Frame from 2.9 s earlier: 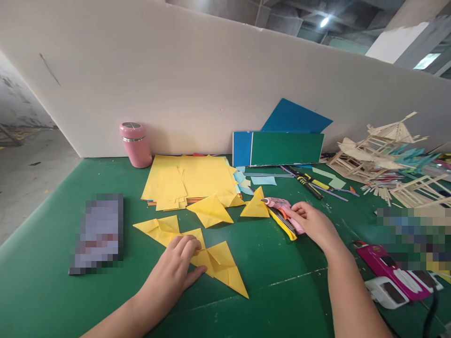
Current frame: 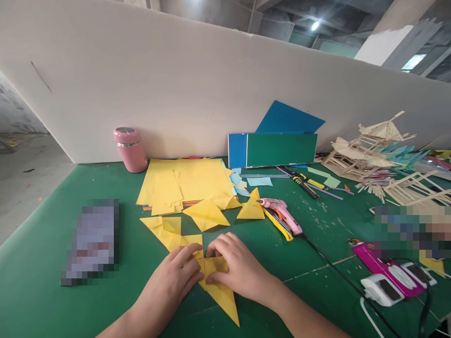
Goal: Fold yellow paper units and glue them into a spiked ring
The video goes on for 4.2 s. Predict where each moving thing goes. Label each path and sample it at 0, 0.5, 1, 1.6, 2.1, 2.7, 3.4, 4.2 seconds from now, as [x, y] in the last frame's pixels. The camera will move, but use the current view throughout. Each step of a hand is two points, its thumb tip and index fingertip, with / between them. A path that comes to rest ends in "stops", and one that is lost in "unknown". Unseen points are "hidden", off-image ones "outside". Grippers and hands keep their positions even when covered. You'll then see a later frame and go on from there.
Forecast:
chain of yellow paper units: [190, 242] [187, 242] [184, 247] [177, 252] [172, 212] stops
folded yellow paper unit: [206, 214] [206, 214] [206, 214] [201, 220] [214, 216] [213, 227] [225, 234] [219, 240]
left hand: [204, 267]/[199, 280] [200, 265]/[209, 268] [198, 270]/[206, 277] [189, 287]/[200, 291] [176, 235]/[185, 241] [181, 231]/[190, 236] [190, 234]/[199, 235] [189, 249]/[193, 242]
right hand: [207, 280]/[210, 262] [213, 272]/[213, 272] [222, 233]/[217, 223] [222, 231]/[211, 228] [228, 226]/[230, 231] [208, 236]/[213, 218] [219, 239]/[220, 229] [216, 242]/[217, 222]

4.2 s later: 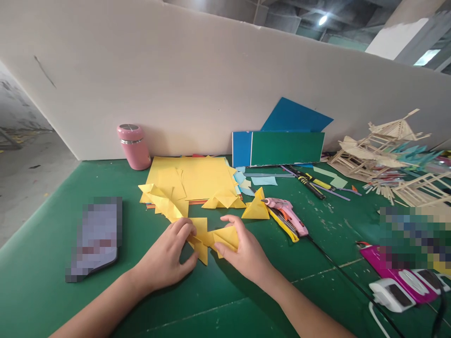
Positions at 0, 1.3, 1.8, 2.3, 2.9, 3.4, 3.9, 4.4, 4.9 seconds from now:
pink hot glue gun: [286, 210] [286, 210] [286, 210] [286, 210] [286, 210] [286, 210] [284, 209] [287, 194] [235, 228]
folded yellow paper unit: [223, 239] [218, 261] stops
left hand: [193, 248]/[196, 241] [195, 241]/[197, 236] [195, 241]/[198, 238] [199, 240]/[200, 244] [201, 248]/[200, 242] [202, 248]/[200, 244] [198, 240]/[198, 246] [189, 241]/[193, 246] [187, 247]/[190, 248]
right hand: [219, 242]/[221, 221] [212, 252]/[202, 243] [213, 252]/[213, 241] [213, 255]/[208, 242] [209, 252]/[205, 239] [221, 233]/[217, 227] [288, 217]/[287, 221] [290, 208]/[289, 200] [235, 242]/[235, 233]

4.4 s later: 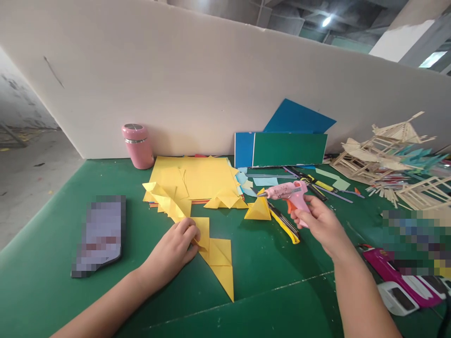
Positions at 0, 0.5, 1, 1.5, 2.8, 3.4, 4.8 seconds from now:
pink hot glue gun: [290, 195] [238, 228] [233, 231] [235, 234] [234, 242] [292, 196] [285, 210]
left hand: [192, 240]/[196, 245] [189, 246]/[193, 246] [189, 245]/[192, 246] [189, 245]/[193, 246] [195, 241]/[198, 239] [195, 241]/[199, 241] [202, 250]/[204, 242]
right hand: [293, 209]/[292, 201] [237, 241]/[237, 233] [243, 240]/[235, 231] [249, 241]/[238, 236] [236, 236]/[242, 239] [292, 198]/[297, 202] [216, 268]/[210, 263]

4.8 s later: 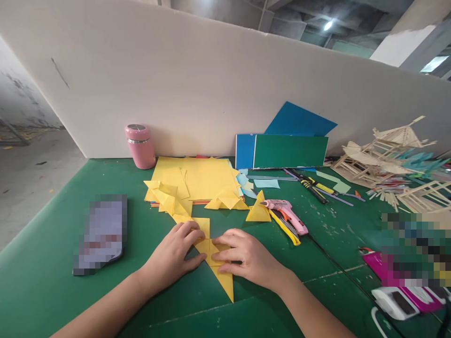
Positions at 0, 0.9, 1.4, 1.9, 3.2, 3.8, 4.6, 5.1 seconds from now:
chain of yellow paper units: [175, 206] [176, 205] [176, 205] [175, 206] [175, 194] stops
folded yellow paper unit: [219, 260] [219, 261] [220, 262] [219, 262] [199, 247] [199, 248] [200, 244] [201, 240]
folded yellow paper unit: [228, 200] [228, 200] [228, 200] [228, 200] [224, 227] [231, 245] [224, 263] [216, 274]
left hand: [203, 250]/[204, 242] [204, 247]/[206, 244] [203, 238]/[202, 245] [206, 249]/[207, 257] [193, 232]/[198, 234] [197, 239]/[208, 239] [187, 253]/[202, 238] [194, 253]/[202, 235]
right hand: [216, 268]/[210, 263] [215, 265]/[208, 267] [214, 264]/[206, 268] [217, 259]/[209, 263] [231, 234]/[235, 242] [225, 244]/[225, 234] [217, 250]/[212, 239] [211, 258]/[204, 246]

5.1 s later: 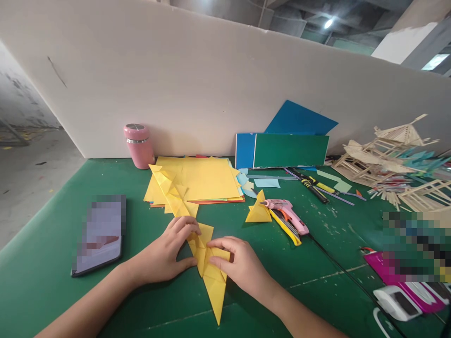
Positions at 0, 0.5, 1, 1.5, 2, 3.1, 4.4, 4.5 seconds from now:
pink hot glue gun: [287, 211] [287, 211] [287, 211] [287, 211] [287, 211] [285, 207] [229, 230] [228, 230]
left hand: [193, 254]/[202, 236] [193, 254]/[202, 244] [192, 255]/[201, 248] [192, 254]/[202, 248] [197, 255]/[203, 253] [198, 257]/[195, 256] stops
right hand: [210, 259]/[204, 247] [212, 261]/[204, 249] [212, 266]/[210, 246] [212, 266]/[208, 245] [211, 256]/[210, 243] [288, 206]/[290, 217] [241, 231]/[239, 234] [241, 231]/[238, 234]

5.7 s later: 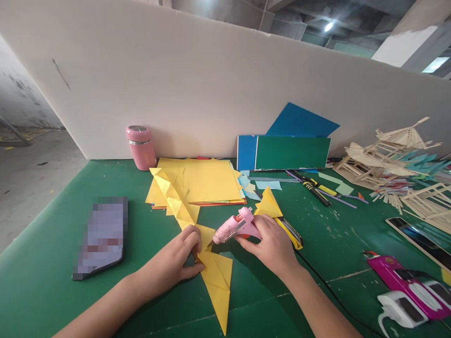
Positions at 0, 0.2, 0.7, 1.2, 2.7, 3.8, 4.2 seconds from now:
pink hot glue gun: [237, 225] [245, 217] [295, 194] [285, 201] [284, 208] stops
chain of yellow paper units: [174, 198] [174, 198] [174, 196] [175, 196] [177, 186] [175, 184] [174, 182]
folded yellow paper unit: [204, 238] [205, 237] [205, 237] [205, 237] [197, 220] [193, 211] [192, 209]
folded yellow paper unit: [218, 280] [218, 280] [218, 278] [218, 279] [209, 258] [205, 250] [204, 249]
folded yellow paper unit: [268, 205] [268, 205] [268, 205] [268, 205] [262, 201] [239, 271] [239, 272]
left hand: [200, 260]/[197, 258] [200, 259]/[198, 255] [200, 261]/[203, 258] [201, 261]/[207, 259] [206, 247]/[202, 246] [186, 236]/[210, 232] [193, 233]/[206, 236]
right hand: [238, 231]/[246, 228] [248, 224]/[255, 218] [294, 201]/[305, 202] [290, 204]/[294, 204] [269, 205]/[263, 203] [227, 250]/[226, 249] [227, 248]/[225, 250]

